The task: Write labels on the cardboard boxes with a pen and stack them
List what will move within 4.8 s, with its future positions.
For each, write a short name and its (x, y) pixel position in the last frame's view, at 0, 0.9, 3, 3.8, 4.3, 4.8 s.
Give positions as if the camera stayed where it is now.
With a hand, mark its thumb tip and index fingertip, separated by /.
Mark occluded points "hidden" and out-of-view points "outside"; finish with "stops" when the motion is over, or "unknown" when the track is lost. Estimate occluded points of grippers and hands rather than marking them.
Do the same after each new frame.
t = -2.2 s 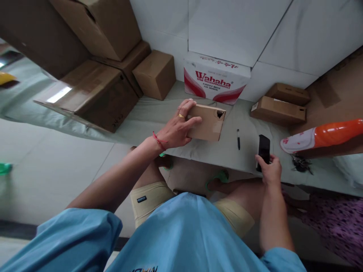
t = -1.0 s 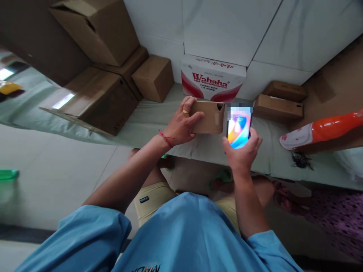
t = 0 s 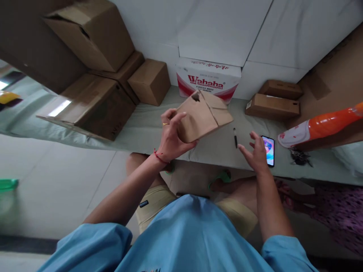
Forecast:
small cardboard box with torn corner: (203, 116) (260, 115) (272, 113) stops
long taped cardboard box: (94, 36) (94, 36) (155, 69) (196, 122) (205, 120) (202, 125)
left hand: (195, 141)/(190, 115) (182, 149)/(176, 136) (147, 102)/(119, 66) (180, 139)/(178, 131) (181, 144)/(182, 133) (178, 139)/(181, 134)
right hand: (240, 146)/(252, 132) (263, 119)/(265, 100) (221, 151)/(219, 150) (211, 143)/(214, 138) (227, 136)/(223, 138) (224, 143)/(221, 143)

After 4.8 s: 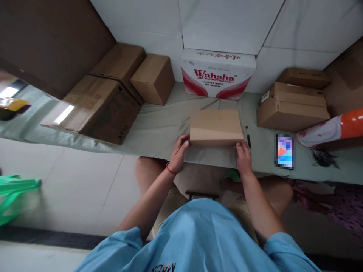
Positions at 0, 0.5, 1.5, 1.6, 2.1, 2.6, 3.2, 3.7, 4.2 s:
long taped cardboard box: (216, 128) (209, 124) (202, 123) (203, 123) (204, 127) (216, 137) (220, 137) (229, 140) (233, 147)
left hand: (187, 142)/(189, 136) (181, 137)/(184, 132) (167, 131)/(170, 131) (170, 131)/(173, 131) (172, 134)/(174, 137) (175, 138)/(182, 135) (181, 147)/(187, 136) (201, 162)/(203, 152) (219, 173)/(207, 146)
right hand: (237, 144)/(233, 143) (233, 148)/(236, 133) (224, 150)/(210, 142) (222, 151)/(210, 144) (231, 151)/(231, 131) (245, 146)/(243, 139) (250, 152)/(247, 138) (261, 145)/(256, 143) (261, 149)/(256, 149)

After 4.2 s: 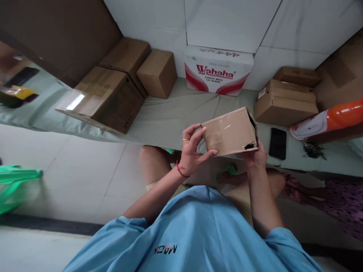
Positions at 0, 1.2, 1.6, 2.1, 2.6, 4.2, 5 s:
long taped cardboard box: (230, 133) (218, 128) (219, 127) stops
pen with black grip: hidden (246, 132) (255, 132) (275, 119) (261, 113) (271, 109) (260, 104)
left hand: (217, 154)/(207, 130) (208, 131)/(215, 130) (217, 126)/(228, 124) (222, 137)/(226, 125) (227, 146)/(226, 125) stops
right hand: (256, 139)/(251, 139) (245, 133)/(249, 132) (249, 131)/(253, 135) (262, 118)/(260, 117) (244, 113)/(242, 117) (254, 109)/(250, 114) (244, 106)/(242, 111)

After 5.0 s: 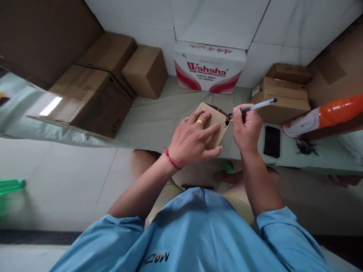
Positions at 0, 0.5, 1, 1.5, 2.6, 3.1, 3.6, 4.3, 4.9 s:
black smartphone: (272, 141) (272, 141) (272, 141) (272, 141) (272, 141) (274, 140) (272, 139) (245, 122) (219, 117)
long taped cardboard box: (212, 127) (213, 127) (212, 127) (212, 126) (204, 133) (197, 126) (191, 119) (195, 122) (181, 119)
pen with black grip: (253, 107) (254, 108) (264, 124) (260, 122) (242, 127) (241, 131) stops
left hand: (220, 148)/(219, 128) (219, 148)/(219, 127) (218, 148)/(218, 128) (218, 147)/(218, 127) (200, 154)/(196, 112) unknown
right hand: (237, 108)/(235, 113) (237, 108)/(236, 113) (252, 122)/(252, 128) (241, 121)/(239, 125) (238, 134)/(242, 136) (262, 143)/(281, 144) (264, 143)/(280, 145) (229, 141)/(248, 122) (206, 141)/(230, 115)

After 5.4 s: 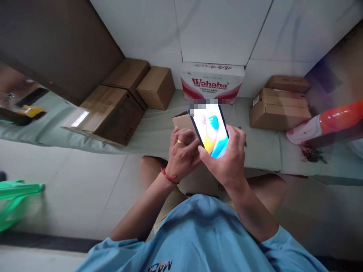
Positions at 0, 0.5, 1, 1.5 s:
black smartphone: (210, 130) (208, 130) (262, 144) (269, 150)
long taped cardboard box: (185, 128) (185, 125) (195, 128) (191, 134)
left hand: (203, 149)/(203, 144) (201, 140)/(201, 135) (208, 147)/(200, 135) (190, 156)/(191, 138)
right hand: (201, 146)/(223, 126) (197, 147)/(221, 125) (254, 150)/(270, 145) (253, 142)/(262, 133)

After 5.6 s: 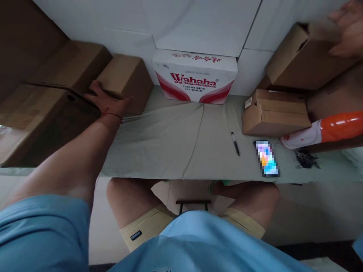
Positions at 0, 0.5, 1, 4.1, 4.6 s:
long taped cardboard box: hidden hidden (310, 59) (332, 68) (332, 68)
small plain cardboard box: hidden (120, 79) (138, 120) (203, 174) (207, 166)

